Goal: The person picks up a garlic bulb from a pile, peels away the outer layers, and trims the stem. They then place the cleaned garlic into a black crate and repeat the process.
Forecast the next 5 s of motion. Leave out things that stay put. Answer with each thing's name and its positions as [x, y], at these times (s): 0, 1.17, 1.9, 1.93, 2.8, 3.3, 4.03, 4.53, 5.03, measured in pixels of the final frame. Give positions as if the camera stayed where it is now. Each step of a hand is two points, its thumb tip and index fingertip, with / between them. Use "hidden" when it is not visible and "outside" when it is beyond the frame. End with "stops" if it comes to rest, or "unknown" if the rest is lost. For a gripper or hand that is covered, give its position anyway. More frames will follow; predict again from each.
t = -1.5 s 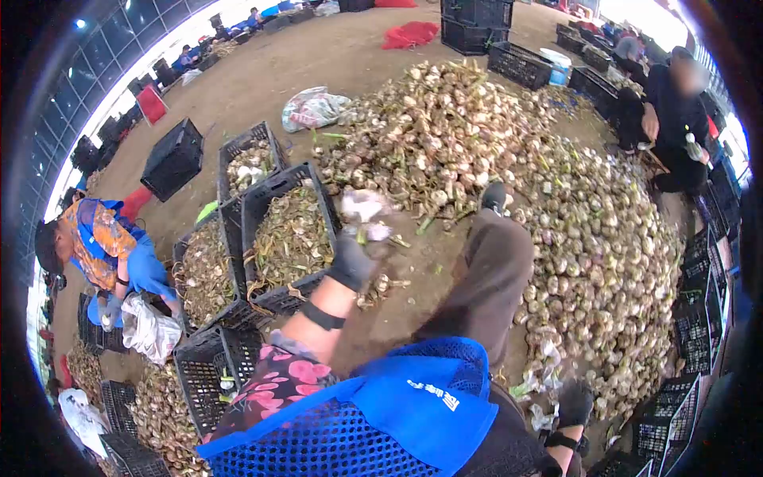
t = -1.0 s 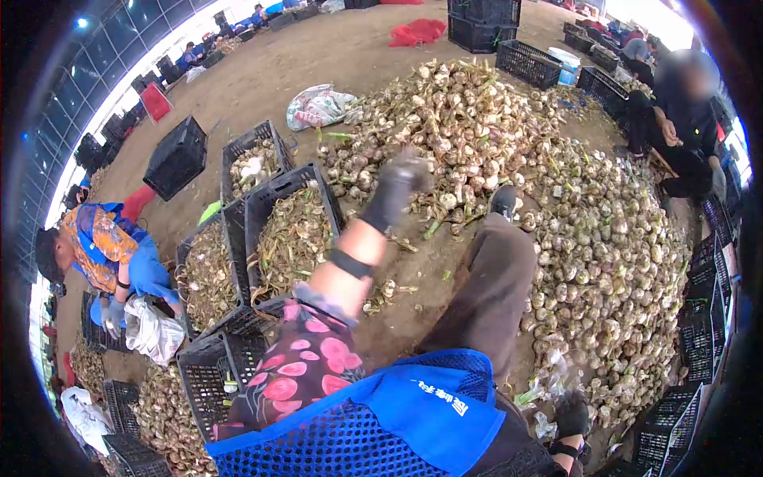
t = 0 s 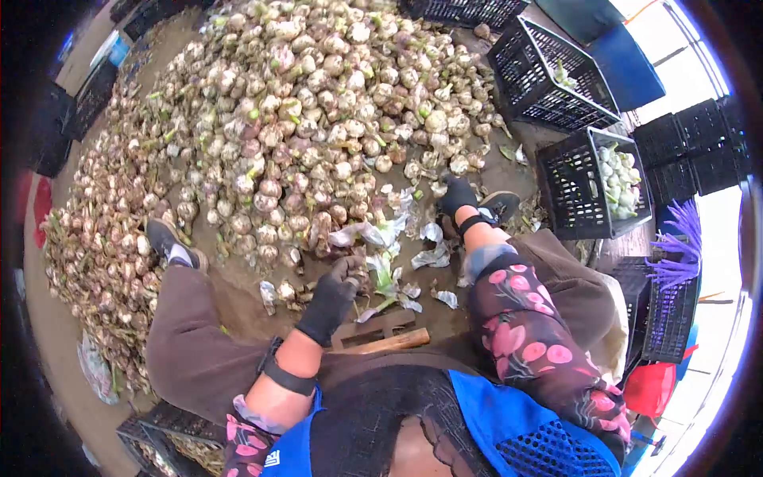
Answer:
garlic bulb with short stem: hidden [407, 269] [420, 273] [422, 272] [420, 266] [413, 250] [392, 270] [405, 272] [542, 198]
left hand: [356, 278]/[366, 267] [375, 279]/[385, 267] [401, 303]/[422, 263] [394, 302]/[419, 266] [390, 293]/[395, 281] [400, 281]/[394, 248] [391, 294]/[387, 255] [386, 299]/[402, 254] [398, 291]/[404, 279]
right hand: [435, 198]/[443, 179] [398, 292]/[417, 245] [417, 254]/[405, 243] [411, 256]/[400, 246] [420, 279]/[416, 265] [439, 251]/[423, 235] [408, 266]/[416, 263] [425, 242]/[428, 241] [537, 197]/[536, 192]

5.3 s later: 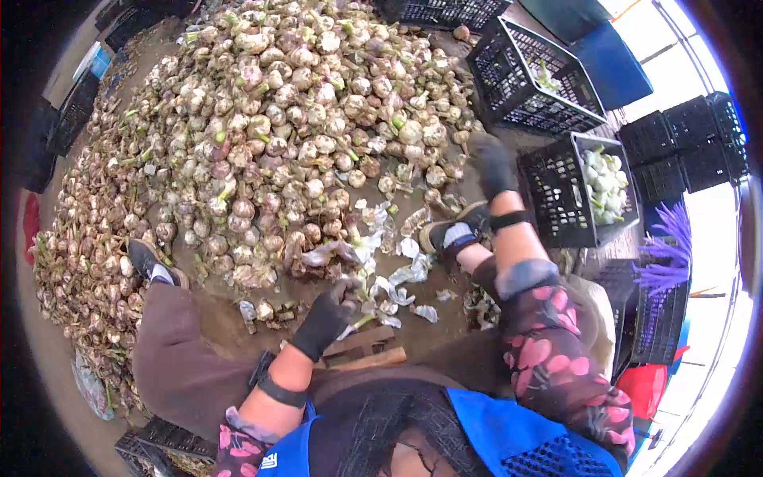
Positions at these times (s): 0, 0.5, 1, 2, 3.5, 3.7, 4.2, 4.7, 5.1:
garlic bulb with thick green stem: [410, 131] [377, 170] [353, 267] [376, 307] [360, 284] [390, 317] [384, 291] hidden hidden
left hand: [353, 301]/[358, 286] [320, 266]/[329, 251] [318, 281]/[323, 261] [342, 318]/[362, 310] [350, 309]/[340, 267] [369, 340]/[379, 285] [369, 308]/[368, 269] [354, 291]/[356, 272] [345, 283]/[344, 266]
right hand: [476, 143]/[473, 137] [368, 185]/[383, 149] [345, 297]/[352, 243] [374, 306]/[367, 285] [385, 286]/[392, 285] [414, 240]/[407, 235] [381, 303]/[373, 273] [491, 138]/[490, 131] [438, 133]/[449, 123]

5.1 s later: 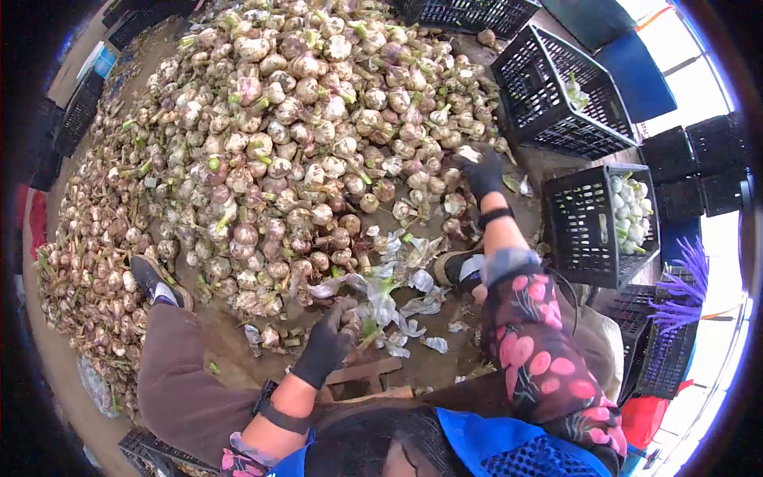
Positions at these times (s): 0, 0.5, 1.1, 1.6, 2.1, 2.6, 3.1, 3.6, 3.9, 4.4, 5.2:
garlic bulb with long stem: [467, 155] [368, 324] [376, 366] [370, 365] [386, 371] [390, 357] [362, 356] [375, 331] [399, 399] [399, 348] [393, 356]
left hand: [352, 326]/[352, 306] [327, 327]/[334, 313] [314, 375]/[348, 359] [351, 386]/[349, 344] [349, 342]/[356, 332] [354, 354]/[336, 316] [366, 378]/[350, 334] [361, 369]/[344, 316] [384, 443]/[391, 350] [381, 368]/[385, 326] [378, 371]/[385, 336]
right hand: [461, 157]/[474, 146] [383, 338]/[376, 293] [370, 398]/[389, 330] [391, 351]/[366, 333] [403, 355]/[373, 351] [414, 363]/[396, 331] [373, 367]/[390, 356] [406, 321]/[403, 327] [419, 282]/[428, 279] [420, 339]/[420, 322] [393, 328]/[400, 324]

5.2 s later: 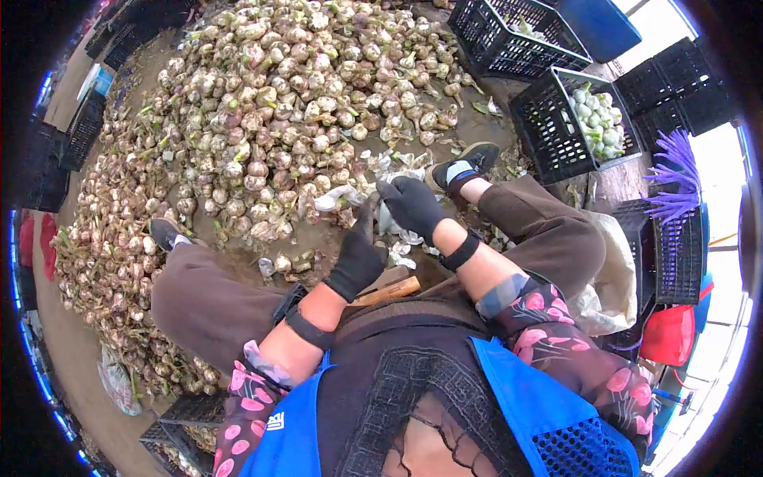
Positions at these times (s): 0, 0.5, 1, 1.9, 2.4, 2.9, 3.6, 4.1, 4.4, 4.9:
garlic bulb with long stem: [387, 217] [459, 171] hidden hidden hidden hidden hidden hidden hidden hidden
garlic bulb with green stem: hidden hidden hidden hidden hidden [242, 170] [318, 209] [327, 206] [336, 203] [357, 215]
small paring knife: hidden hidden hidden hidden hidden hidden [305, 220] [311, 219] [321, 229] [331, 226]
left hand: [377, 235]/[376, 192] [397, 243]/[405, 202] [401, 264]/[416, 232] [350, 240]/[354, 211] [297, 228]/[297, 211] [258, 217]/[240, 203] [303, 208]/[305, 200] [311, 209]/[307, 187] [318, 215]/[322, 183] [331, 223]/[334, 218]
right hand: [383, 186]/[391, 192] [455, 176]/[449, 161] [374, 194]/[372, 173] [299, 206]/[299, 193] [248, 149]/[249, 137] [244, 166]/[246, 163] [315, 236]/[306, 182] [323, 232]/[316, 181] [347, 184]/[335, 184] [365, 188]/[346, 200]

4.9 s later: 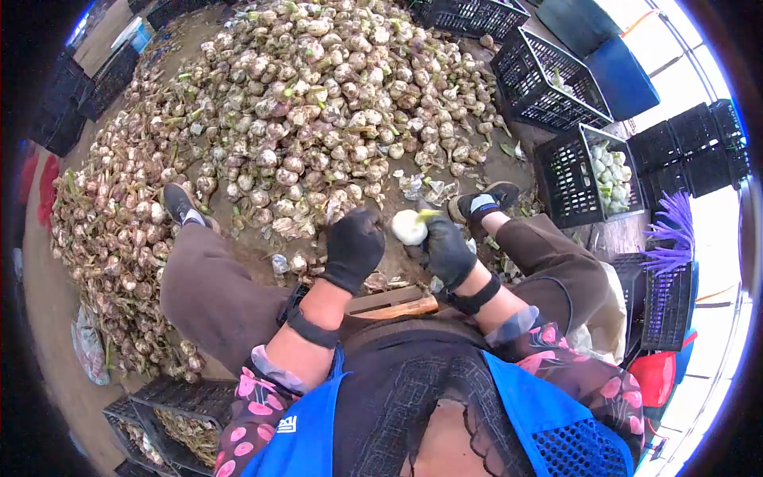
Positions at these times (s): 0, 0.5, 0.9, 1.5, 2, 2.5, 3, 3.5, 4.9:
garlic bulb with green stem: [409, 227] [409, 207] [391, 216] [412, 230] [412, 228] [412, 223] [441, 212] hidden hidden
small paring knife: [383, 233] [386, 232] [390, 243] [396, 253] hidden hidden hidden hidden [393, 237]
left hand: [376, 231]/[378, 227] [394, 233]/[388, 206] [395, 239]/[386, 206] [403, 248]/[414, 216] [400, 237]/[412, 200] [403, 229]/[409, 205] [427, 234]/[428, 207] [419, 261]/[424, 232] [403, 230]/[408, 214]
right hand: [422, 204]/[401, 211] [427, 199]/[413, 194] [406, 223]/[415, 218] [423, 210]/[427, 211] [432, 208]/[429, 210] [436, 201]/[437, 206] [442, 216]/[434, 197] [403, 159]/[402, 154] [415, 228]/[419, 205]

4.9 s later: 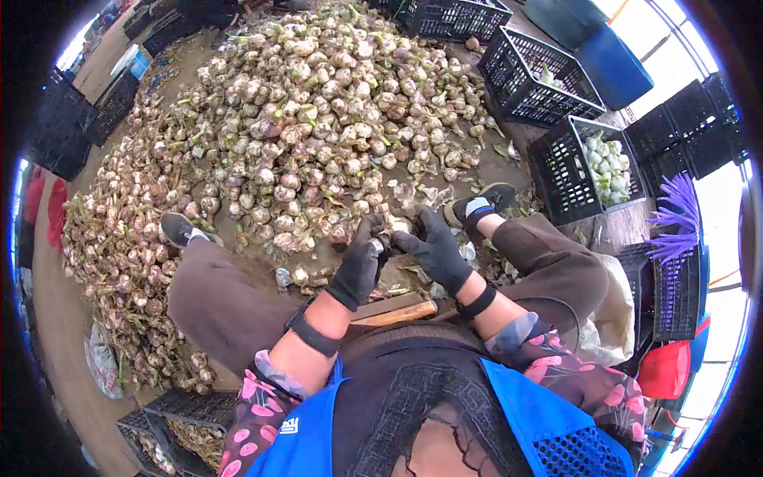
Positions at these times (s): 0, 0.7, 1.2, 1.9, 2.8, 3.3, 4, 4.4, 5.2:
small garlic bulb: [398, 229] [396, 231] [396, 227] [412, 230] [388, 228] [405, 233] [393, 228] [480, 146] hidden
small paring knife: [379, 243] [370, 236] [371, 238] [373, 241] [388, 251] [393, 257] hidden hidden hidden
left hand: [387, 236]/[392, 221] [380, 232]/[391, 218] [378, 233]/[385, 206] [380, 239]/[392, 224] [393, 248]/[384, 216] [397, 256]/[406, 224] [395, 240]/[401, 227] [397, 261]/[405, 258] [371, 233]/[375, 225]
right hand: [399, 233]/[403, 211] [391, 248]/[403, 202] [397, 245]/[400, 203] [423, 211]/[411, 198] [398, 232]/[412, 198] [425, 213]/[426, 185] [440, 223]/[442, 215] [487, 132]/[476, 130] [391, 103]/[395, 94]

